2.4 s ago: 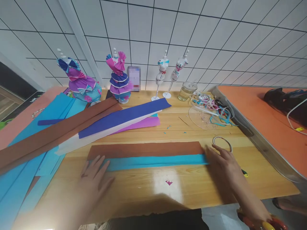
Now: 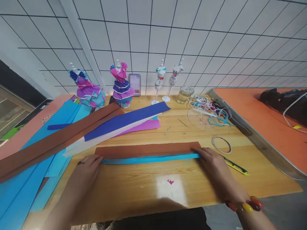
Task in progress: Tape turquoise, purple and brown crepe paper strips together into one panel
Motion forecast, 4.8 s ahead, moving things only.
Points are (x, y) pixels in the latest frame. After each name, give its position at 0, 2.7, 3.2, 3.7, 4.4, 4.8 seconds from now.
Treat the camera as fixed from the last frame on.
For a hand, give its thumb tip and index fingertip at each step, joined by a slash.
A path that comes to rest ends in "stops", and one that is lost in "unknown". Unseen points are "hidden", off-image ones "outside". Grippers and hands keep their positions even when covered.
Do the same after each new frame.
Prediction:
turquoise crepe paper strip: (151, 159) (150, 143) (153, 152) (153, 164) (150, 169) (152, 164)
left hand: (97, 164)/(104, 158) (97, 146)/(100, 143) (83, 152)/(82, 148) (86, 169)/(88, 157) (93, 171)/(94, 161) (94, 168)/(96, 157)

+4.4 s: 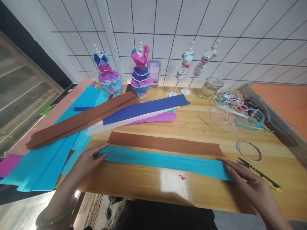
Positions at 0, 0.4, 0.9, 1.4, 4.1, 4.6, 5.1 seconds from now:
left hand: (110, 152)/(111, 143) (111, 149)/(112, 140) (112, 148)/(114, 139) (111, 145)/(113, 141) (106, 147)/(103, 137) (106, 145)/(104, 135) (105, 143)/(103, 134)
right hand: (227, 170)/(223, 164) (228, 164)/(224, 158) (224, 161)/(219, 154) (224, 158)/(221, 152) unknown

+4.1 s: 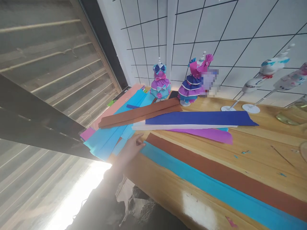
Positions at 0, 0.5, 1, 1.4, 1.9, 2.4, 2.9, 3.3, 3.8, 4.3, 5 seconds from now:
turquoise crepe paper strip: (201, 181) (202, 181) (206, 180) (208, 180) (208, 180) (209, 180) (209, 181) (211, 182) (208, 181) (207, 180) (198, 175)
left hand: (145, 144)/(144, 134) (146, 142)/(145, 133) (146, 139)/(145, 132) (148, 145)/(150, 142) (147, 147)/(151, 143) (147, 147)/(150, 142) (147, 148)/(151, 142) (146, 148)/(150, 143) (188, 188)/(188, 164) (186, 188)/(187, 164) unknown

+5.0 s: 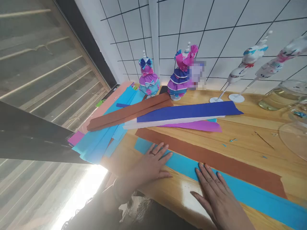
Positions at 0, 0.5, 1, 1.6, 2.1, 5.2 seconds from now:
turquoise crepe paper strip: (189, 168) (200, 176) (202, 179) (208, 139) (200, 135) (217, 138)
purple crepe paper strip: (197, 127) (197, 127) (197, 127) (197, 127) (197, 127) outside
right hand: (194, 192)/(196, 171) (237, 203)/(227, 184) (281, 211)/(274, 207) (276, 156)/(269, 147) (231, 137)/(225, 130) unknown

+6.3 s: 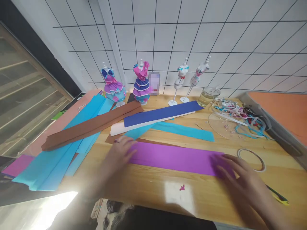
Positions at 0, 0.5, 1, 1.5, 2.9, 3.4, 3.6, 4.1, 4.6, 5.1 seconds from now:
left hand: (134, 149)/(136, 142) (149, 162)/(151, 154) (137, 150)/(145, 148) (130, 138)/(130, 140) (124, 135)/(125, 132) stops
right hand: (221, 170)/(214, 158) (220, 172)/(210, 161) (222, 162)/(219, 159) (220, 150)/(218, 150) unknown

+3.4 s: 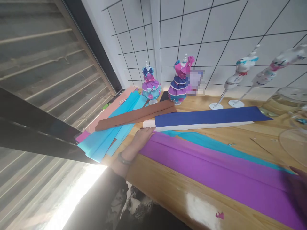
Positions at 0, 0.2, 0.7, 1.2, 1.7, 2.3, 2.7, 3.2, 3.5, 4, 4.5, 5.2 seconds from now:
purple crepe paper strip: (206, 169) (207, 168) (205, 167) (204, 166) (203, 166) (203, 165) (203, 166) (202, 164) (203, 166) (203, 166) stops
left hand: (154, 133)/(155, 129) (154, 133)/(156, 129) (153, 133)/(155, 127) (153, 132)/(154, 126) (154, 132)/(154, 127) (154, 131)/(154, 126) (152, 131)/(154, 125) (152, 131)/(153, 124) (151, 131)/(153, 124) (164, 152)/(167, 140) (167, 160)/(170, 146) (166, 159)/(170, 146)

